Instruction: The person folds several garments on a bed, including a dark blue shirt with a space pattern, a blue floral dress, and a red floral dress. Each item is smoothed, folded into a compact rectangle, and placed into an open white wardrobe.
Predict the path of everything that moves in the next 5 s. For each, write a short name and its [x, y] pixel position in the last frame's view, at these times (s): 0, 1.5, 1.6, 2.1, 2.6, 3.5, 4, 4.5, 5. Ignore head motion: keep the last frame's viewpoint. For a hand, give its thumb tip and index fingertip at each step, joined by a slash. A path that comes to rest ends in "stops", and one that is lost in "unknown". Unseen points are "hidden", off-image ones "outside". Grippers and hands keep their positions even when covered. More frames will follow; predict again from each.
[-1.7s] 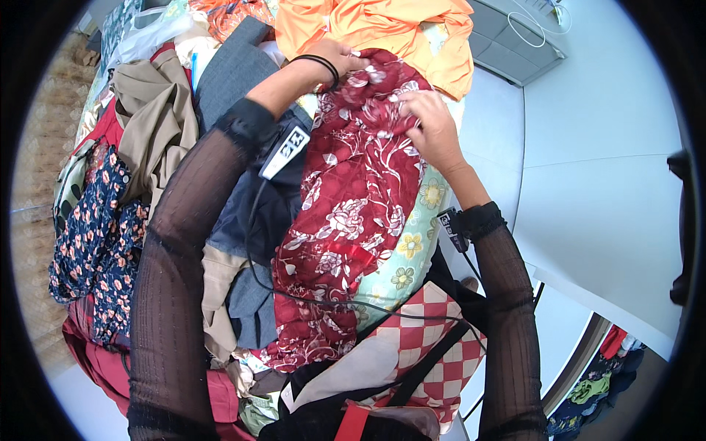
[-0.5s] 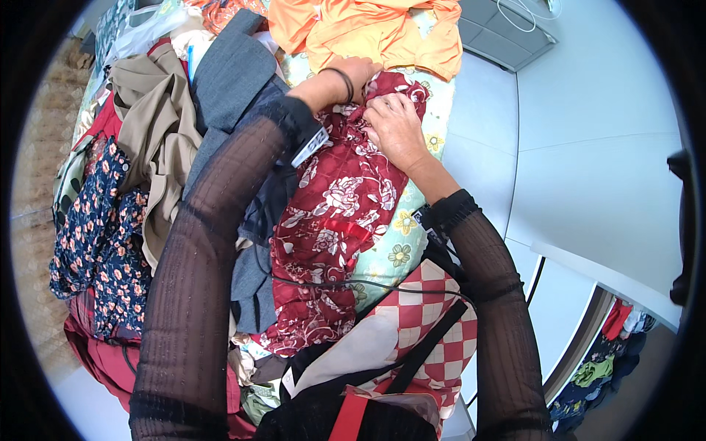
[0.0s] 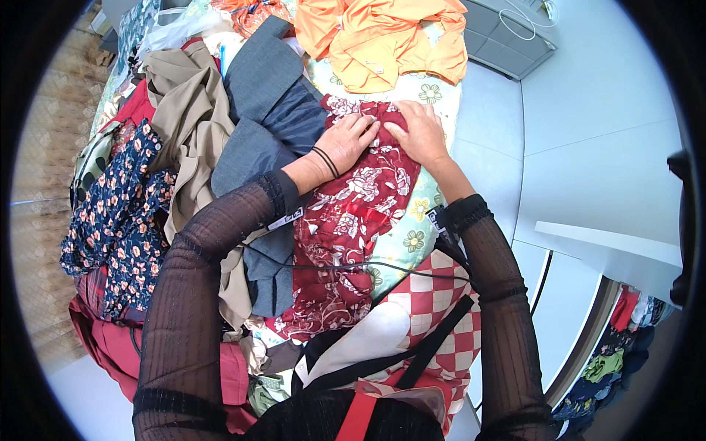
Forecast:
red floral dress: [349, 212] [336, 251] [335, 260] [329, 281] [334, 283] [358, 269] [355, 268] [355, 280] [352, 280]
left hand: [365, 142]/[380, 123] [341, 202]/[365, 171] [346, 198]/[362, 177] [333, 240]/[352, 205] [342, 252]/[354, 223] [344, 239]/[356, 221] [357, 269]/[353, 215] [344, 300]/[348, 267] [345, 297]/[352, 246]
right hand: [389, 124]/[398, 101] [368, 221]/[368, 187] [369, 218]/[381, 178] [363, 250]/[355, 228] [361, 304]/[369, 282] [404, 281]/[402, 275] [390, 287]/[392, 280] [369, 313]/[377, 304] [371, 310]/[380, 300]

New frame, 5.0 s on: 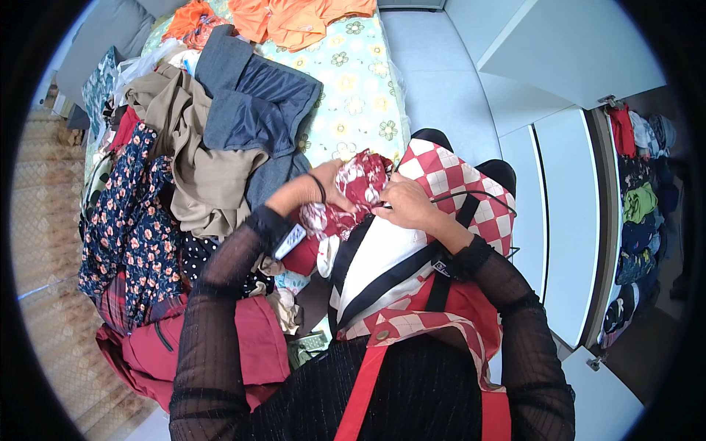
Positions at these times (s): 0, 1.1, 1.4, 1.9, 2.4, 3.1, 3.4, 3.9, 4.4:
red floral dress: [351, 193] [355, 199] [343, 204] [334, 234] [390, 203] [374, 197] [368, 195] [371, 194] [392, 186]
left hand: [350, 212]/[341, 168] [320, 224]/[341, 193] [333, 223]/[353, 195] [302, 225]/[322, 196] [371, 191]/[383, 183] [362, 183]/[362, 179] [371, 196]/[366, 182] [348, 208]/[345, 188] [351, 195]/[358, 181]
right hand: [378, 213]/[384, 202] [433, 203]/[419, 169] [395, 290]/[377, 273] [416, 250]/[400, 191] [407, 173]/[405, 154] [388, 199]/[398, 172] [379, 203]/[382, 197] [406, 175]/[402, 172] [350, 242]/[348, 239]

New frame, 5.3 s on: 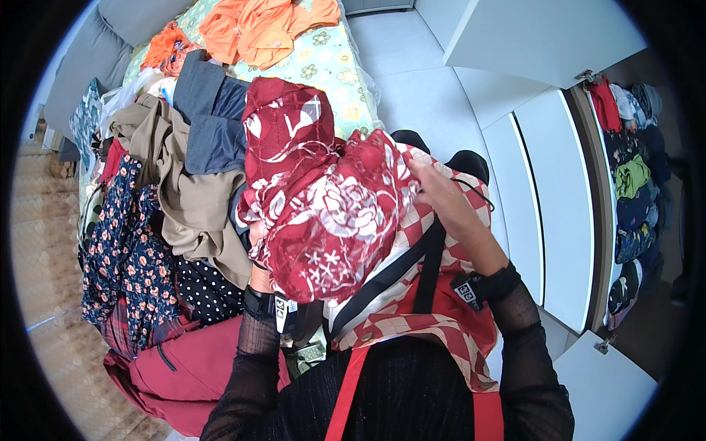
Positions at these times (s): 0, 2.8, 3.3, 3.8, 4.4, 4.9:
red floral dress: [320, 193] [327, 221] [329, 198] [360, 200] [364, 156] [348, 153]
right hand: [418, 172]/[400, 161] [454, 189]/[446, 186] [431, 218]/[394, 205] [412, 213]/[418, 151] [371, 227]/[359, 179] [383, 201]/[392, 187]

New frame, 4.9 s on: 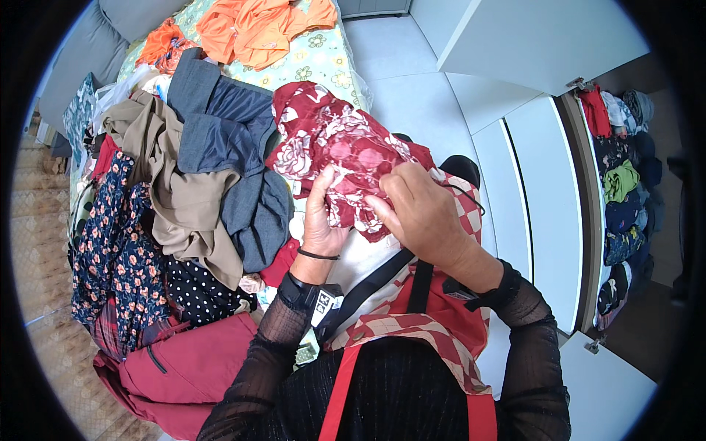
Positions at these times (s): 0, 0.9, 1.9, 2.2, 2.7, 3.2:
red floral dress: [342, 154] [328, 144] [345, 194] [345, 151] [405, 195] [366, 146]
left hand: [324, 170]/[339, 156] [289, 187]/[317, 156] [313, 224]/[348, 209] [306, 179]/[336, 153] [396, 213]/[424, 199] [355, 173]/[368, 187]
right hand: [376, 202]/[385, 189] [382, 194]/[390, 150] [386, 217]/[408, 244] [390, 200]/[372, 197] [441, 210]/[420, 192] [394, 122]/[378, 126]

